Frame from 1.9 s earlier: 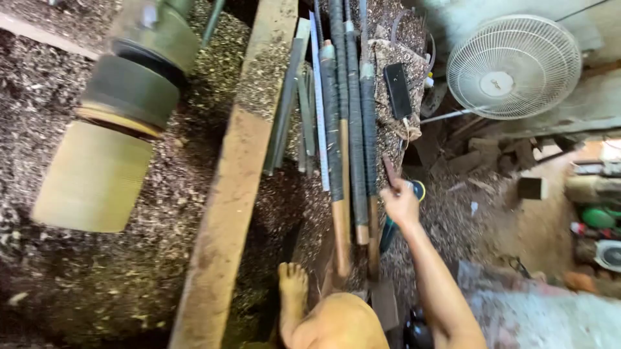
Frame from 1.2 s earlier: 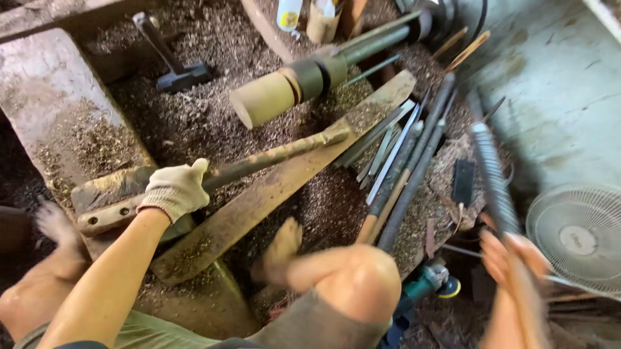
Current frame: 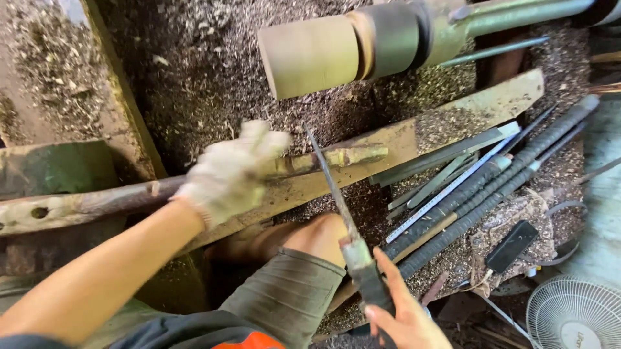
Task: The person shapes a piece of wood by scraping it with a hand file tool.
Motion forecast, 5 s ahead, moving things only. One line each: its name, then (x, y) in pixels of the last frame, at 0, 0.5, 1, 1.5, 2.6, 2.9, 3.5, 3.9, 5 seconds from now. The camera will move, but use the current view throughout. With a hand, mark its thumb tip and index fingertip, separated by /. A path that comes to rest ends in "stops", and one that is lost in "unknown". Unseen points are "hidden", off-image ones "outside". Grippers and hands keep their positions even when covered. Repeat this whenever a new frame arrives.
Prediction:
long turning chisel with black wrapped handle: (362, 267) (372, 232) (357, 236) (339, 241) (356, 234) (363, 229) (365, 227) (354, 233) (319, 238)
left hand: (249, 170)/(272, 149) (326, 162)/(325, 148) (324, 166)/(326, 152) (322, 166)/(329, 151) (321, 160)/(327, 146) (319, 160)/(321, 149) (321, 161)/(321, 150) (320, 160)/(323, 148) (313, 167)/(324, 148)
right hand: (363, 309)/(374, 248) (390, 286)/(377, 219) (367, 296)/(364, 225) (335, 299)/(346, 233) (367, 289)/(362, 226) (380, 284)/(370, 223) (382, 281)/(372, 219) (361, 291)/(360, 225) (309, 294)/(329, 235)

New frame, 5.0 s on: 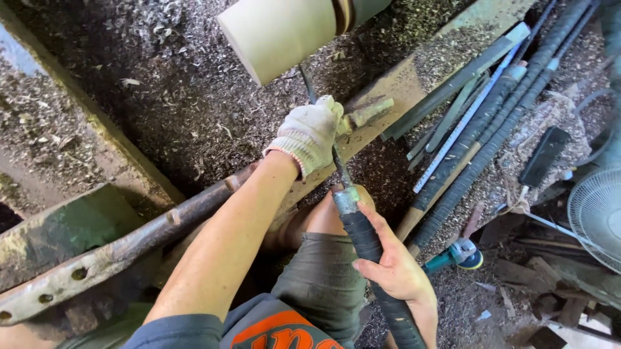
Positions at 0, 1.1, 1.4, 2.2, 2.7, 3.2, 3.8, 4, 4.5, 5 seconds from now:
long turning chisel with black wrapped handle: (351, 213) (443, 182) (428, 189) (426, 190) (435, 187) (429, 193) (438, 183) (443, 180) (424, 193) (411, 193)
long wooden tool rest bar with holes and notches: (199, 207) (199, 207) (199, 207) (199, 207) (199, 207) (199, 207) (199, 207) (199, 207) (199, 207) (255, 176)
left hand: (325, 146)/(330, 123) (374, 117)/(378, 105) (373, 112)/(377, 103) (370, 101)/(366, 99) (370, 106)/(366, 101) (384, 91)/(376, 98) (372, 88)/(367, 99) (373, 99)/(367, 105) (376, 94)/(368, 99) (374, 96)/(369, 106)
right hand: (357, 269)/(360, 208) (476, 235)/(444, 175) (450, 246)/(430, 186) (449, 246)/(430, 182) (462, 243)/(437, 182) (445, 249)/(432, 189) (467, 234)/(441, 174) (473, 230)/(445, 173) (439, 247)/(426, 189) (422, 245)/(416, 183)

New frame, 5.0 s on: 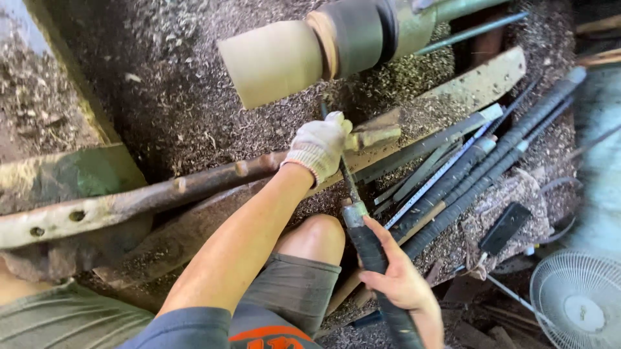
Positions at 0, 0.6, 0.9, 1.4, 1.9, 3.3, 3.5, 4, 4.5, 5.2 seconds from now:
long turning chisel with black wrapped handle: (359, 227) (352, 227) (368, 224) (363, 226) (347, 230) (344, 229) (351, 227) (377, 213) (368, 218) (347, 228)
left hand: (340, 128)/(335, 137) (319, 154)/(327, 140) (325, 155)/(327, 143) (323, 159)/(328, 144) (338, 124)/(329, 144) (335, 126)/(328, 143) (332, 137)/(326, 142) (329, 155)/(320, 132) (325, 158)/(325, 137) (319, 154)/(337, 126)
right hand: (361, 280)/(366, 217) (360, 280)/(357, 221) (382, 276)/(371, 217) (375, 281)/(367, 220) (345, 283)/(351, 226) (344, 282)/(351, 226) (355, 278)/(358, 219) (400, 267)/(381, 208) (379, 275)/(370, 216) (352, 276)/(356, 219)

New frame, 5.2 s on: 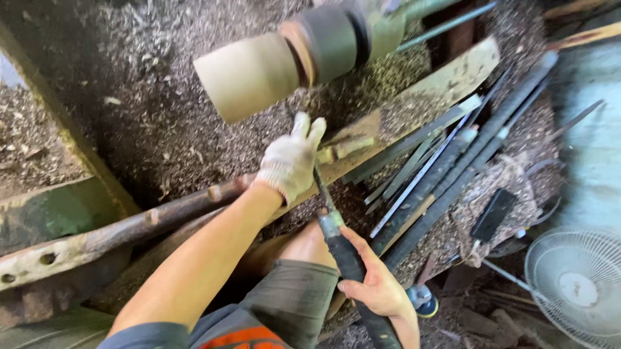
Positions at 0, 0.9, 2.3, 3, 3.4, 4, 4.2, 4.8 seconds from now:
long turning chisel with black wrapped handle: (336, 236) (363, 220) (367, 215) (359, 222) (364, 219) (379, 208) (375, 212) (362, 218)
left hand: (302, 165)/(318, 135) (312, 150)/(313, 144) (317, 152)/(318, 139) (319, 142)/(317, 132) (319, 142)/(316, 135) (322, 150)/(315, 132) (320, 152)/(316, 133) (321, 142)/(318, 127)
right hand: (344, 284)/(345, 225) (384, 274)/(365, 216) (388, 270)/(371, 213) (369, 278)/(363, 221) (378, 272)/(370, 215) (406, 260)/(383, 204) (395, 265)/(378, 209) (376, 273)/(368, 217)

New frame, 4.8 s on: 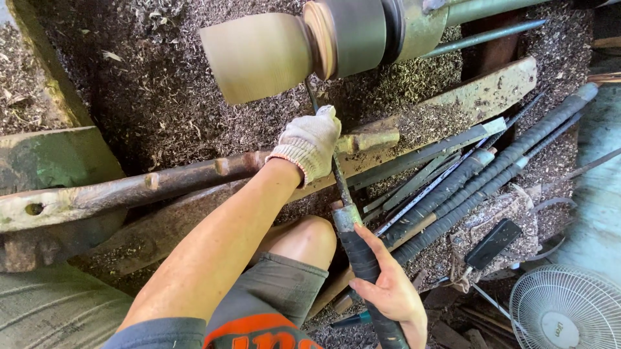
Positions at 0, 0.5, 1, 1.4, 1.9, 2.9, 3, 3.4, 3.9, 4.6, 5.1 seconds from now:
long turning chisel with black wrapped handle: (350, 229) (342, 229) (384, 220) (393, 217) (378, 219) (377, 218) (382, 216) (395, 212) (377, 218) (367, 223) (365, 222)
left hand: (324, 143)/(324, 126) (324, 141)/(321, 132) (327, 134)/(329, 127) (332, 128)/(329, 119) (328, 132)/(336, 116) (332, 122)/(334, 111) (331, 124)/(334, 113) (331, 130)/(333, 120) (329, 127)/(332, 115) (332, 118)/(327, 112) (332, 120)/(328, 110)
right hand: (353, 286)/(356, 228) (339, 284)/(346, 229) (396, 284)/(391, 211) (417, 278)/(393, 213) (389, 280)/(379, 224) (390, 279)/(381, 223) (399, 277)/(385, 218) (421, 276)/(397, 220) (392, 280)/(379, 224) (375, 283)/(369, 232) (371, 282)/(366, 232)

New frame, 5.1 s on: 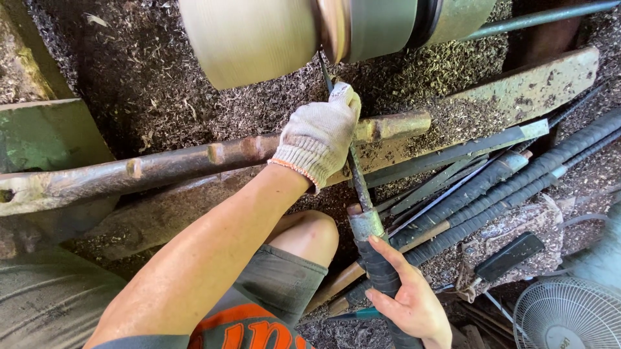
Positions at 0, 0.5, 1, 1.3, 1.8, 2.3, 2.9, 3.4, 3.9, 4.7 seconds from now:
long turning chisel with black wrapped handle: (370, 234) (377, 231) (391, 226) (372, 229) (349, 234) (371, 229) (365, 232) (347, 236) (358, 232) (346, 237)
left hand: (343, 117)/(339, 104) (338, 118)/(336, 107) (334, 123)/(338, 115) (323, 145)/(335, 120) (318, 155)/(329, 121) (325, 157)/(323, 131) (326, 158)/(325, 124) (321, 156)/(326, 123) (321, 157)/(324, 126) (320, 159)/(332, 130)
right hand: (369, 295)/(371, 240) (384, 297)/(381, 238) (405, 294)/(390, 230) (378, 293)/(370, 229) (348, 292)/(349, 238) (385, 289)/(374, 235) (372, 298)/(368, 241) (344, 298)/(348, 244) (365, 295)/(362, 240) (343, 297)/(350, 241)

